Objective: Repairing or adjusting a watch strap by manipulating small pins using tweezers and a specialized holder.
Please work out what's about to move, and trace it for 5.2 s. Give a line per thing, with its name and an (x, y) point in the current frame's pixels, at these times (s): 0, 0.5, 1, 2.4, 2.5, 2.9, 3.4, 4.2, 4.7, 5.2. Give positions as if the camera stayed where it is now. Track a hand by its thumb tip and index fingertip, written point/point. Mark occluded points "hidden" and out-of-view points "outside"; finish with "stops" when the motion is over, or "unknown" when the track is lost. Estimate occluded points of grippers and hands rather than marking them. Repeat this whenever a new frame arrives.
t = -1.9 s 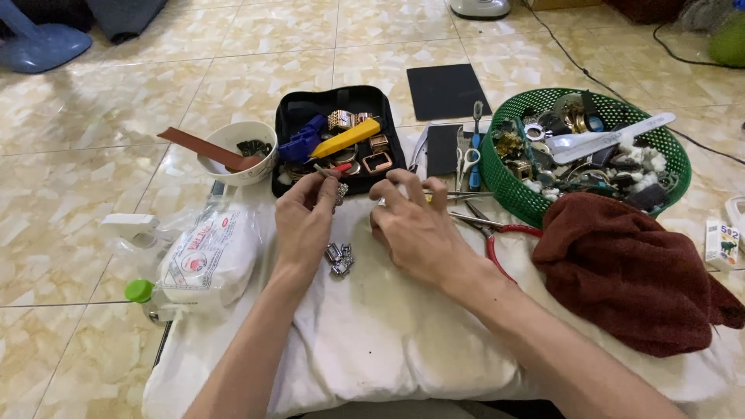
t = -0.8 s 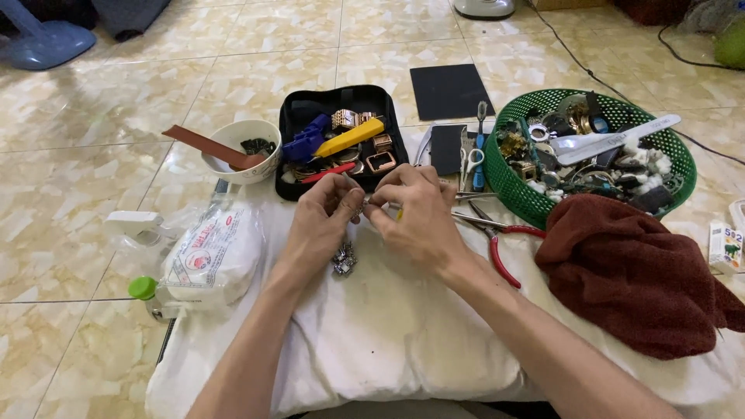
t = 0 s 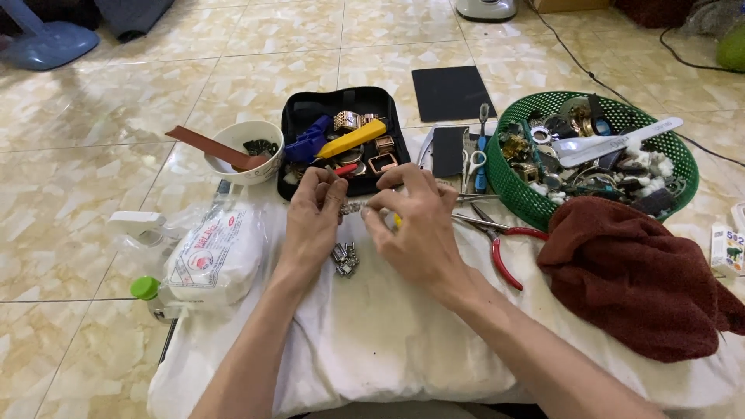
yellow watch band holder: (398, 219) (399, 221) (400, 224) (377, 235) stops
silver watch strap segment: (354, 207) (350, 208) (359, 204) (366, 222) (366, 223) (366, 219) (364, 225) (364, 226) (366, 219) (363, 227)
left hand: (340, 177)/(342, 186) (340, 178)/(342, 186) (352, 182)/(351, 186) (357, 190)/(356, 198) (356, 190)/(357, 198) (354, 189)/(354, 196) (350, 183)/(352, 194) (346, 183)/(348, 193) (336, 176)/(341, 190) (346, 180)/(349, 194)
right hand: (368, 211)/(367, 212) (365, 233)/(365, 225) (409, 253)/(382, 194) (382, 227)/(380, 221) (382, 227)/(378, 220) (384, 223)/(379, 214) (382, 226)/(375, 213) (382, 232)/(373, 218) (384, 227)/(378, 205) (380, 231)/(379, 222)

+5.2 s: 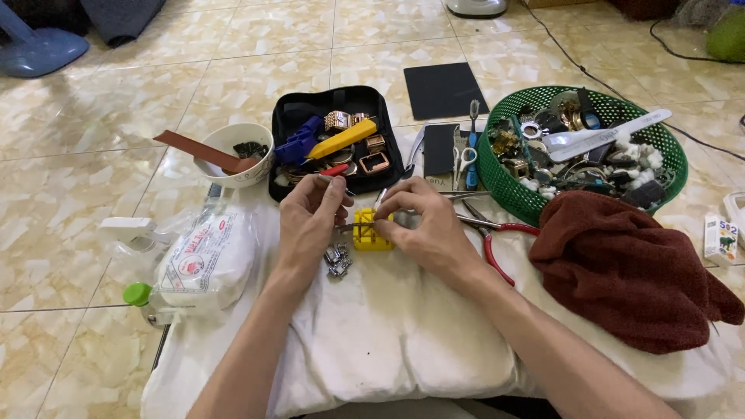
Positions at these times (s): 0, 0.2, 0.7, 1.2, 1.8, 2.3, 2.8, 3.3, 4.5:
yellow watch band holder: (370, 232) (372, 231) (384, 224) stops
thin metal pin punch: (329, 182) (330, 182) hidden hidden hidden (353, 196) (356, 200) (356, 200) (364, 200)
left hand: (340, 178)/(343, 191) (342, 180)/(345, 191) (354, 188)/(356, 197) (355, 222)/(355, 229) (352, 219)/(350, 228) (363, 199)/(363, 207) (365, 205)/(365, 207) (363, 205)/(364, 203) (374, 206)/(374, 213)
right hand: (374, 228)/(374, 219) (385, 227)/(375, 213) (388, 246)/(379, 206) (389, 245)/(383, 205) (389, 243)/(381, 202) stops

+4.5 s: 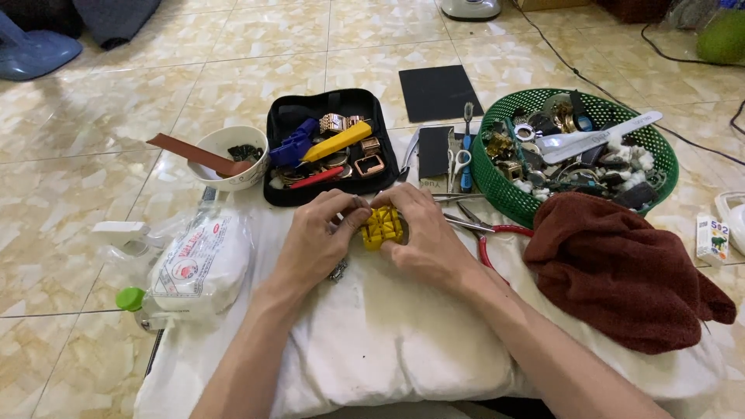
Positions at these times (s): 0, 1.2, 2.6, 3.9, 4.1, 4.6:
small watchmaker's hammer: hidden (391, 180) (384, 193) (383, 185) (381, 194) (389, 177)
right hand: (386, 247)/(372, 203) (423, 184)/(419, 185) (417, 191)/(415, 190) (421, 190)/(411, 189) (412, 193)/(412, 194) (423, 179)/(419, 179)

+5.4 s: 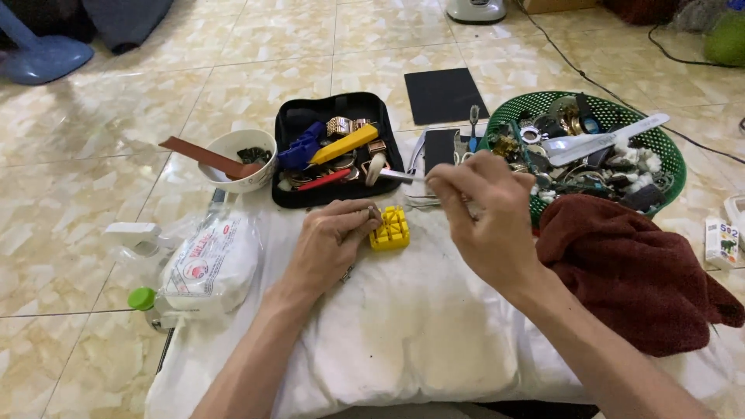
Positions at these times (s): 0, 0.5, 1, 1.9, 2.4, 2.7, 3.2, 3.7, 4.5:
yellow watch band holder: (390, 229) (390, 229) (384, 227) (411, 220) (421, 218) (430, 215) stops
silver watch strap segment: hidden (371, 230) (351, 217) (342, 210) (342, 209) (340, 209) (339, 209) stops
small watchmaker's hammer: (396, 175) (402, 195) (382, 203) (382, 203) hidden hidden hidden hidden hidden
thin metal pin punch: (374, 212) (366, 211) (339, 193) (328, 186) (328, 183) (324, 183) (324, 184) (336, 188) (332, 193)
left hand: (377, 218)/(382, 214) (373, 221)/(375, 213) (354, 203)/(355, 196) (342, 194)/(346, 185) (342, 193)/(349, 182) (338, 193)/(344, 182) (339, 193)/(343, 183) (351, 200)/(354, 190) (328, 177)/(334, 191)
right hand: (431, 178)/(427, 178) (432, 197)/(433, 199) (388, 218)/(385, 201) (407, 248)/(400, 202) (368, 231)/(371, 232) (364, 232)/(375, 233) (353, 224)/(357, 222) (358, 211)/(354, 210) (354, 209)/(351, 214)

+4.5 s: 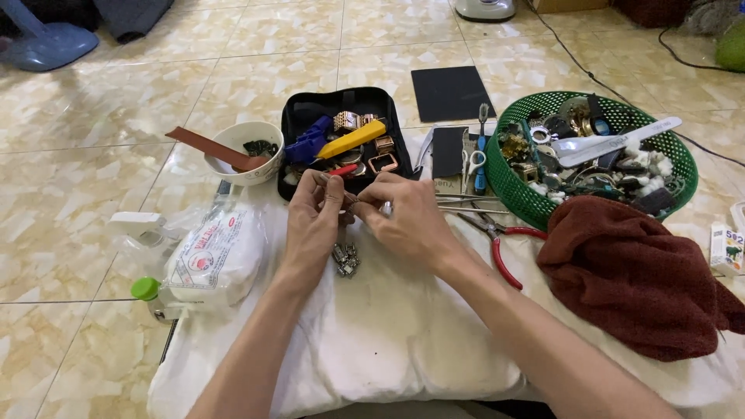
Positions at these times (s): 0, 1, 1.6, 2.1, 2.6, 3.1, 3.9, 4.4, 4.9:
silver watch strap segment: (347, 213) (344, 219) (346, 221) (345, 232) hidden hidden (348, 227) stops
right hand: (360, 207)/(357, 213) (357, 203)/(351, 206) (356, 203)/(352, 210) (352, 209)/(353, 215) (347, 213)/(351, 216) (348, 207)/(350, 211) (340, 206)/(351, 212) (346, 207)/(350, 223) (348, 199)/(356, 213)

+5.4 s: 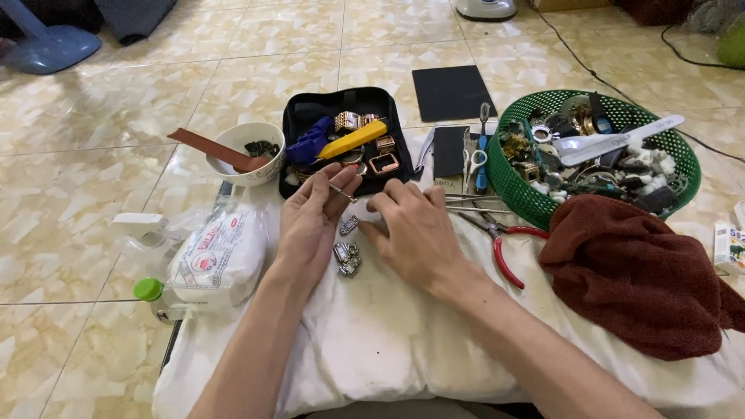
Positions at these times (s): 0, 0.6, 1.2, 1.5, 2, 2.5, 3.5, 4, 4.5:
yellow watch band holder: (435, 227) (435, 227) (435, 227) (435, 227) (435, 227) (415, 230) (404, 238) stops
silver watch strap segment: (348, 226) (348, 226) (348, 226) (348, 226) (348, 226) (348, 226) (360, 206) (385, 207) (388, 212)
thin metal pin punch: (341, 192) (346, 192) (346, 200) (322, 187) (330, 188) (326, 191) (335, 196) (369, 208) (371, 203)
left hand: (317, 171)/(336, 164) (329, 175)/(340, 173) (331, 173)/(336, 185) (298, 169)/(306, 178) (304, 170)/(320, 175) (297, 171)/(315, 172) (318, 168)/(329, 175) (394, 220)/(381, 207) (383, 210)/(371, 203)
right hand: (360, 222)/(370, 209) (361, 207)/(359, 224) (356, 210)/(361, 213) (380, 205)/(383, 213) (348, 247)/(350, 244) (420, 253)/(395, 205) (359, 209)/(356, 204) (394, 199)/(388, 188) (391, 228)/(390, 209)

